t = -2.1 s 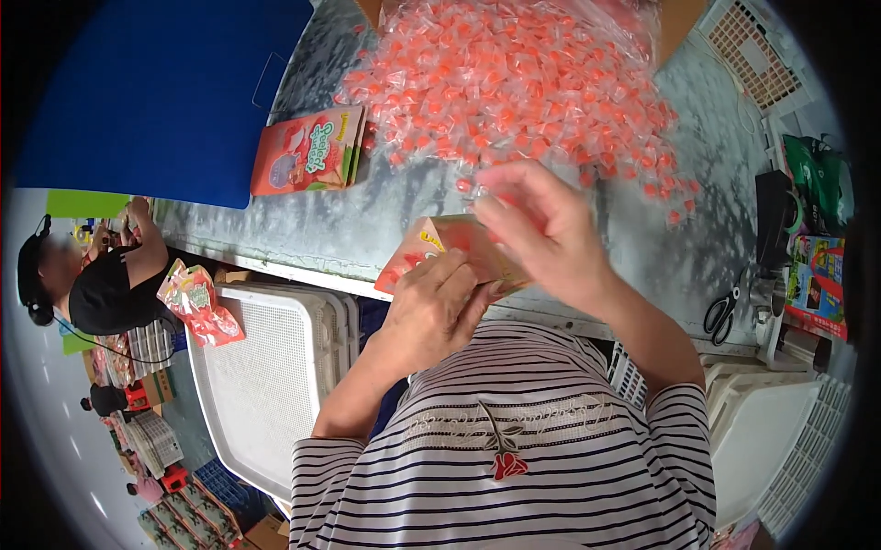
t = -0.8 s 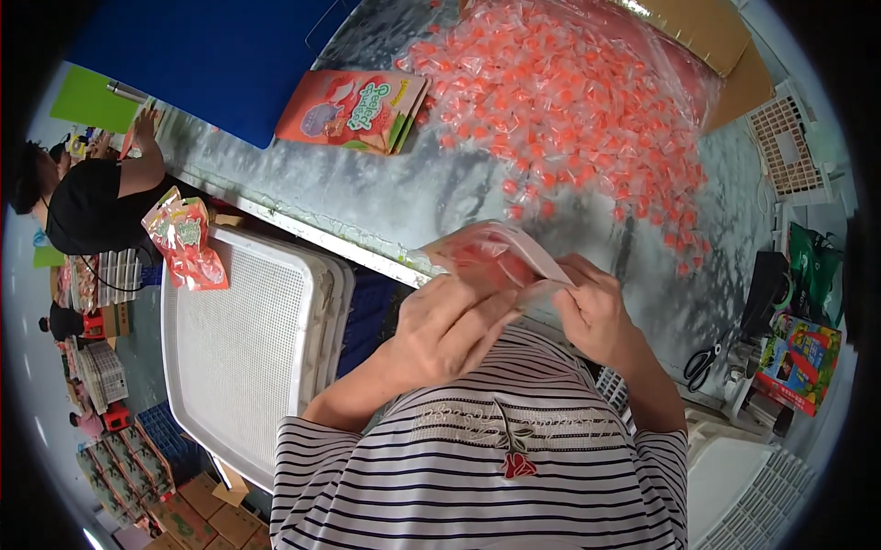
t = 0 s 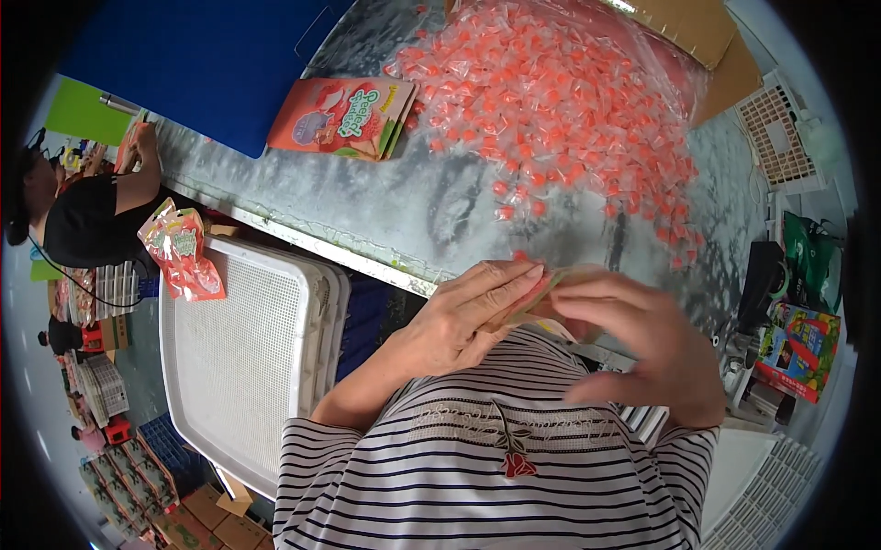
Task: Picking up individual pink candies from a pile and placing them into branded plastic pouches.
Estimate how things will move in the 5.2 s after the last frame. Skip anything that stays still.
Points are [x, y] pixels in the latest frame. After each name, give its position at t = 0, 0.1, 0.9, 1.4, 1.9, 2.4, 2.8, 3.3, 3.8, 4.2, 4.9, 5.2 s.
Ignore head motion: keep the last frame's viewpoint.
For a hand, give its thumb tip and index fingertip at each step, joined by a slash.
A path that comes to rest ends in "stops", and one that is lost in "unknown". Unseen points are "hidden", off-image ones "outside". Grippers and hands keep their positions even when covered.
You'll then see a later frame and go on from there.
pink Peeled Fudge pouch: [530, 298] [537, 300] [510, 287] [519, 277] [516, 293] [509, 282] [389, 250] [206, 267] [219, 264] [218, 266] [211, 270] [211, 270]
pink Peeled Fudge pouch: [337, 117] [337, 117] [337, 117] [337, 117] [337, 117] [337, 117] [337, 117] [337, 117] [337, 117] [361, 124] [354, 128] [355, 137]
left hand: [509, 326]/[541, 269] [512, 326]/[544, 273] [496, 279]/[512, 269] [469, 237]/[483, 234] [495, 263]/[500, 254] [499, 251]/[500, 236] [369, 275]/[381, 270] [222, 271]/[195, 273] [241, 269]/[208, 271] [238, 270]/[208, 272] [335, 252]/[307, 233] [344, 263]/[323, 242]
right hand: [569, 396]/[564, 308] [554, 395]/[555, 306] [539, 285]/[552, 250] [566, 253]/[562, 258] [544, 263]/[535, 255] [541, 250]/[534, 254] [462, 187]/[456, 195] [254, 229]/[253, 211] [400, 122]/[423, 123] [423, 120]/[433, 127] [400, 131]/[417, 137] [417, 131]/[420, 139]

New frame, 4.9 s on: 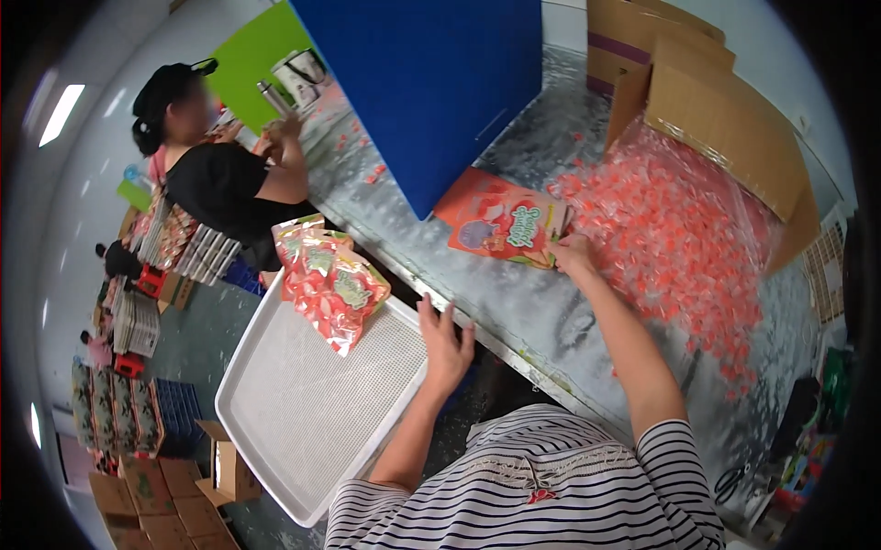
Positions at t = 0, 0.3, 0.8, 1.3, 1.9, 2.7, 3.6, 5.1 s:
pink Peeled Fudge pouch: [507, 228] [512, 238] [590, 348] [564, 382] [573, 386] [577, 376] [564, 379] [564, 380]
left hand: [465, 326]/[447, 302] [475, 338]/[463, 314] [572, 398]/[603, 373] [555, 414]/[570, 402] [558, 423]/[572, 413] [571, 395]/[568, 393] [560, 393]/[558, 389] [561, 397]/[557, 394]
right hand: [538, 242]/[549, 251] [556, 247]/[555, 254] [584, 389]/[590, 391] [578, 398]/[579, 401] [584, 382]/[584, 382] [639, 322]/[635, 306] [619, 384]/[635, 353] [655, 344]/[658, 337]

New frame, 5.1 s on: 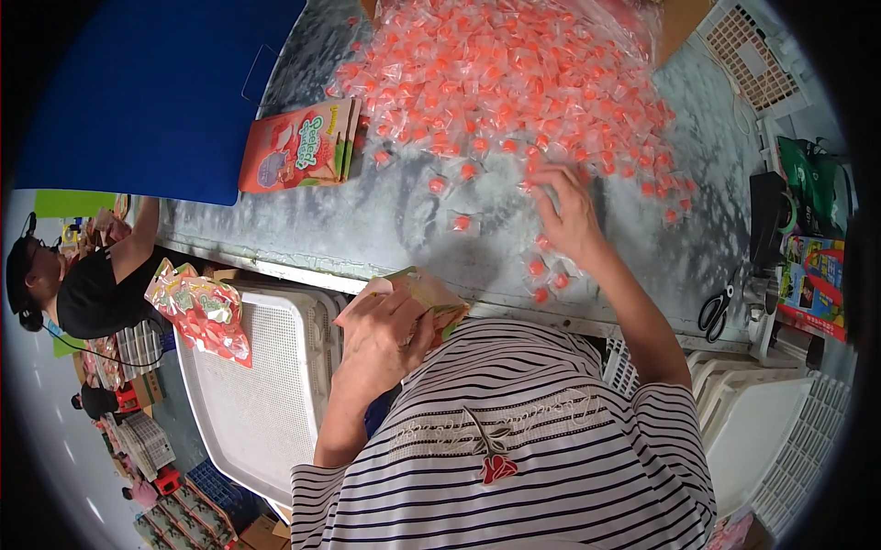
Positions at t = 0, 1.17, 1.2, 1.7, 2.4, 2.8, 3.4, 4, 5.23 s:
pink Peeled Fudge pouch: [410, 302] [462, 261] [462, 261] [456, 256] [446, 265] [449, 266] [433, 269] [389, 274] [405, 276]
handful of wrapped pink candies: [546, 272] [580, 227] [572, 226] hidden hidden hidden hidden hidden hidden
left hand: [426, 317]/[418, 317] [472, 282]/[466, 266] [474, 282]/[469, 265] [508, 292]/[513, 277] [448, 278]/[444, 266] [461, 281]/[457, 270] [430, 289]/[424, 276] [390, 289]/[379, 284] [403, 291]/[395, 287]
right hand: [535, 195]/[537, 185] [556, 230]/[560, 234] [554, 223]/[557, 229] [487, 225]/[504, 217] [547, 281]/[558, 257] [557, 241]/[564, 236] [491, 245]/[490, 223] [502, 218]/[500, 185] [476, 237]/[462, 218]

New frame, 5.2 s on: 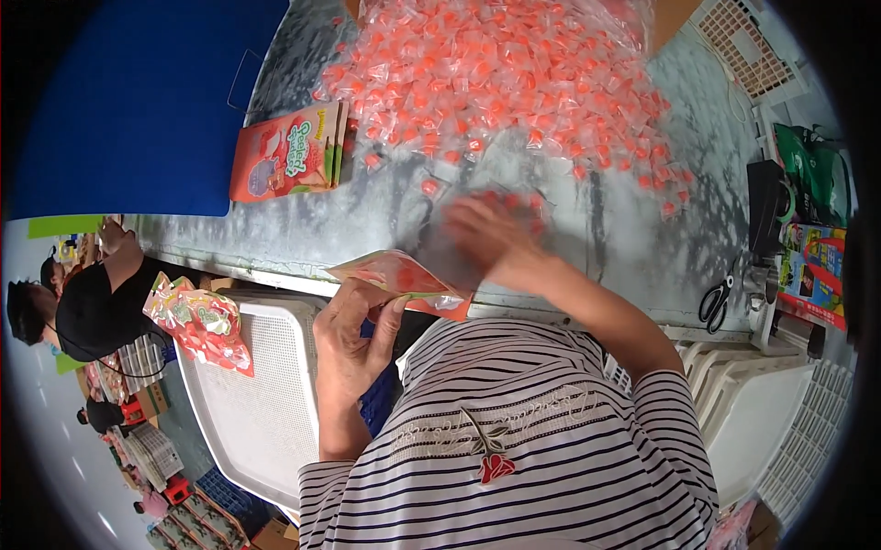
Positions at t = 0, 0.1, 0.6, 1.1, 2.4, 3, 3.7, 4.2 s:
pink Peeled Fudge pouch: [403, 283] [404, 284] [404, 282] [417, 281] [446, 261] [366, 277] [380, 273] [387, 273]
handful of wrapped pink candies: [515, 210] [515, 210] [515, 210] [504, 232] hidden hidden hidden hidden
handful of wrapped pink candies: hidden hidden hidden hidden hidden [441, 148] [503, 228] [491, 233]
left hand: [402, 299]/[394, 295] [401, 299]/[393, 295] [404, 296]/[397, 291] [421, 302]/[413, 293] [451, 293]/[446, 284] [360, 294]/[351, 301] [373, 285]/[361, 292] [374, 286]/[363, 294]
right hand: [474, 237]/[459, 218] [468, 253]/[446, 238] [529, 250]/[525, 181] [501, 257]/[489, 226] [526, 229]/[505, 189] [431, 175]/[423, 135] [539, 215]/[538, 177] [483, 261]/[480, 204]

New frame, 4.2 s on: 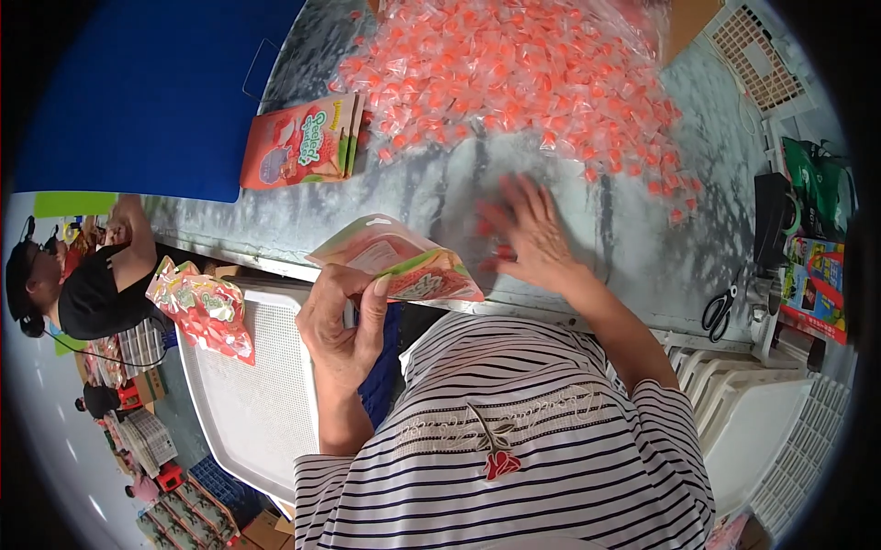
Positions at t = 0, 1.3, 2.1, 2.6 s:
pink Peeled Fudge pouch: [398, 264] [455, 245] [477, 260] [487, 248]
left hand: [385, 276]/[373, 283] [492, 277]/[491, 266] [514, 318]/[515, 308] [449, 261]/[417, 220]
right hand: [491, 259]/[491, 202] [521, 226]/[512, 219] [523, 333]/[504, 290] [531, 251]/[522, 244]

